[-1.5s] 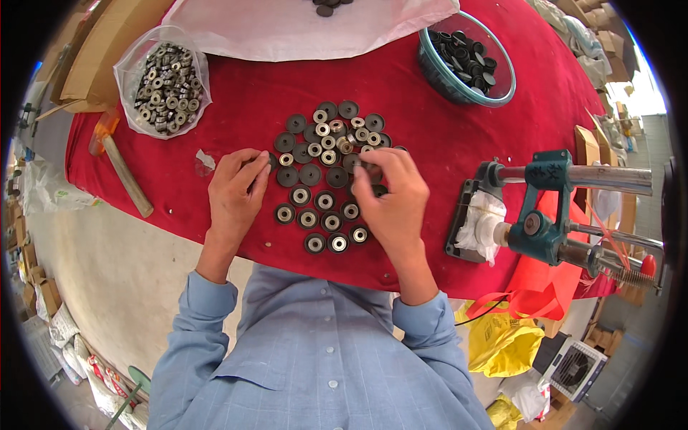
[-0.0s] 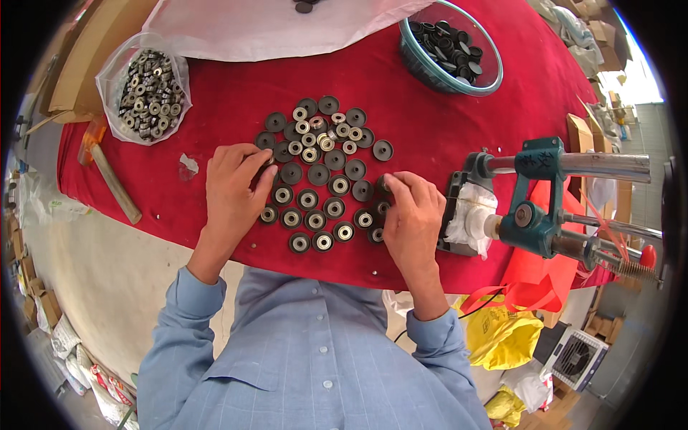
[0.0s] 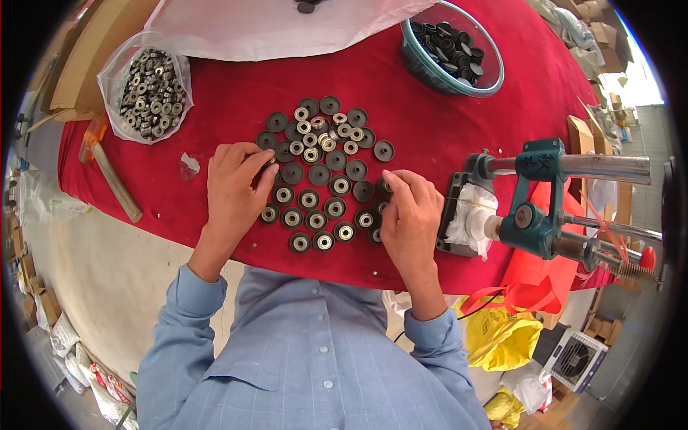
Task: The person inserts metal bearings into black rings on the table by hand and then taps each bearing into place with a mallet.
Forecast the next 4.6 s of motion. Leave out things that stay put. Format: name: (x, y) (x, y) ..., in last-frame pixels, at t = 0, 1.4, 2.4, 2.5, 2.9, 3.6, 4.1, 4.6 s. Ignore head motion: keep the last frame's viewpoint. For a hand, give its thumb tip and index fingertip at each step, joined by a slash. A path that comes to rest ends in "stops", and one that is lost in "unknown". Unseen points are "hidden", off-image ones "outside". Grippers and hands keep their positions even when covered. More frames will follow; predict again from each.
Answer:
left hand: (268, 167)/(269, 154) (260, 199)/(272, 176) (293, 159)/(294, 146) (287, 163)/(287, 149) (287, 184)/(292, 170) (289, 201)/(293, 175) (292, 200)/(295, 175) (303, 169)/(307, 147)
right hand: (389, 201)/(384, 175) (325, 178)/(320, 167) (353, 160)/(353, 147) (347, 158)/(350, 147) (344, 151)/(354, 143) (354, 152)/(360, 140) (361, 179)/(360, 170) (364, 194)/(356, 175)

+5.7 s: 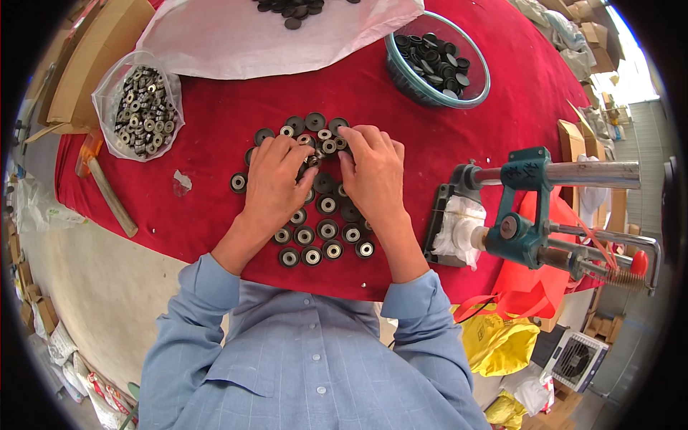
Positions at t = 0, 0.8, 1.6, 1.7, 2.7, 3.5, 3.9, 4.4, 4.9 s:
left hand: (308, 171)/(310, 151) (289, 169)/(286, 160) (274, 182)/(279, 167) (274, 183)/(279, 168) (279, 200)/(281, 173) stops
right hand: (348, 153)/(345, 130) (372, 175)/(376, 161) (364, 181)/(360, 161) (358, 180)/(355, 160) (302, 178)/(303, 164) (312, 185)/(303, 168) (309, 192)/(301, 174) (302, 195)/(299, 180) (320, 163)/(318, 148)

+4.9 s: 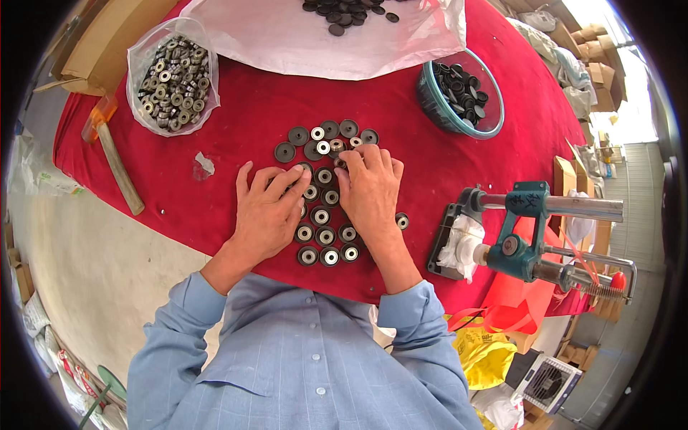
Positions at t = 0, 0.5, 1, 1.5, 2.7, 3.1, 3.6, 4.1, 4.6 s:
left hand: (295, 202)/(306, 173) (294, 203)/(305, 172) (295, 202)/(304, 172) (317, 160)/(318, 138) (265, 162)/(262, 150) (282, 156)/(284, 146) (276, 169)/(284, 150) (277, 174)/(284, 153) (314, 147)/(320, 135)
right hand: (342, 169)/(344, 154) (357, 190)/(357, 179) (355, 206)/(348, 186) (361, 198)/(356, 182) (373, 169)/(374, 157) (379, 177)/(379, 153) (375, 179)/(373, 155) (380, 182)/(377, 162) (354, 159)/(360, 147)

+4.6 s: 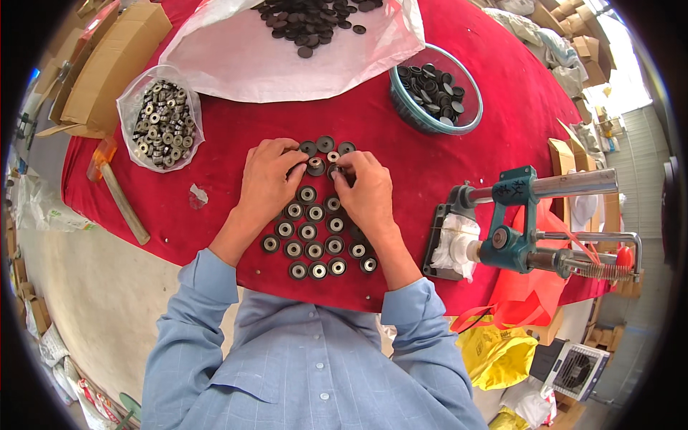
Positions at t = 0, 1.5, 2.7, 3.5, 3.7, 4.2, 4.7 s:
metal bearing: (332, 163) (332, 163) (332, 163) (334, 158) (339, 168) (325, 184) (328, 185)
left hand: (300, 168)/(303, 155) (274, 182)/(277, 162) (315, 174)/(318, 162) (292, 186)/(299, 169) stops
right hand: (339, 174)/(343, 162) (347, 166)/(350, 156) (346, 163)/(342, 146) (338, 163)/(339, 153) (346, 178)/(348, 166) (333, 191)/(331, 179) (343, 206)/(332, 181)

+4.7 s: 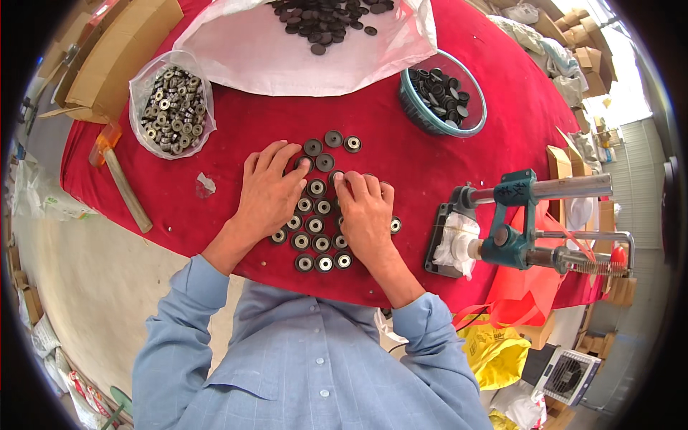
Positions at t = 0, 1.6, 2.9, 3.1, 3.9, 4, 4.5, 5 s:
handful of metal bearings: hidden hidden (309, 178) (273, 186) (318, 277) (318, 283) (316, 296) (294, 296)
metal bearing: hidden hidden hidden hidden (377, 229) (370, 230) (365, 224) (363, 224)
metal bearing: (338, 177) (357, 208) stops
left hand: (299, 183)/(304, 164) (183, 89)/(179, 84) (302, 152)/(324, 148) (265, 166)/(293, 148) (315, 259)/(337, 257) (318, 262)/(336, 266) (321, 276)/(335, 284) (297, 275)/(311, 283)
right hand: (347, 200)/(338, 175) (397, 196)/(391, 178) (369, 189)/(372, 171) (385, 185)/(385, 169) (369, 236)/(379, 223) (365, 232)/(372, 221) (371, 238)/(367, 224) (370, 244)/(365, 226)

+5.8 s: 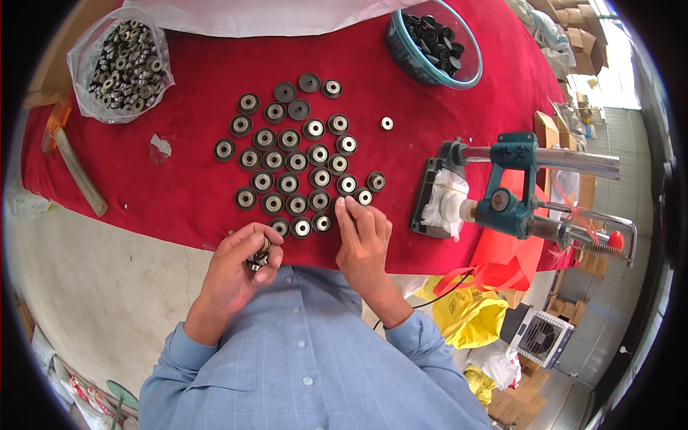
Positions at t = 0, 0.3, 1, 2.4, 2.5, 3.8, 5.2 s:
handful of metal bearings: (258, 255) (247, 245) (209, 202) (233, 204) (235, 206) (233, 202) (214, 200)
metal bearing: (387, 124) (387, 124) (386, 125) (288, 108) stops
metal bearing: hidden hidden hidden (234, 185) (236, 189) (314, 82) hidden
left hand: (257, 231)/(274, 238) (244, 222)/(263, 228) (202, 178)/(219, 169) (217, 187)/(238, 161) (220, 189)/(241, 162) (224, 194)/(245, 171) (205, 192)/(219, 171)
right hand: (345, 226)/(340, 199) (347, 231)/(343, 202) (384, 131)/(389, 115) (267, 185)/(244, 159) (257, 196)/(231, 172) (333, 113)/(316, 84) (298, 98)/(296, 85)

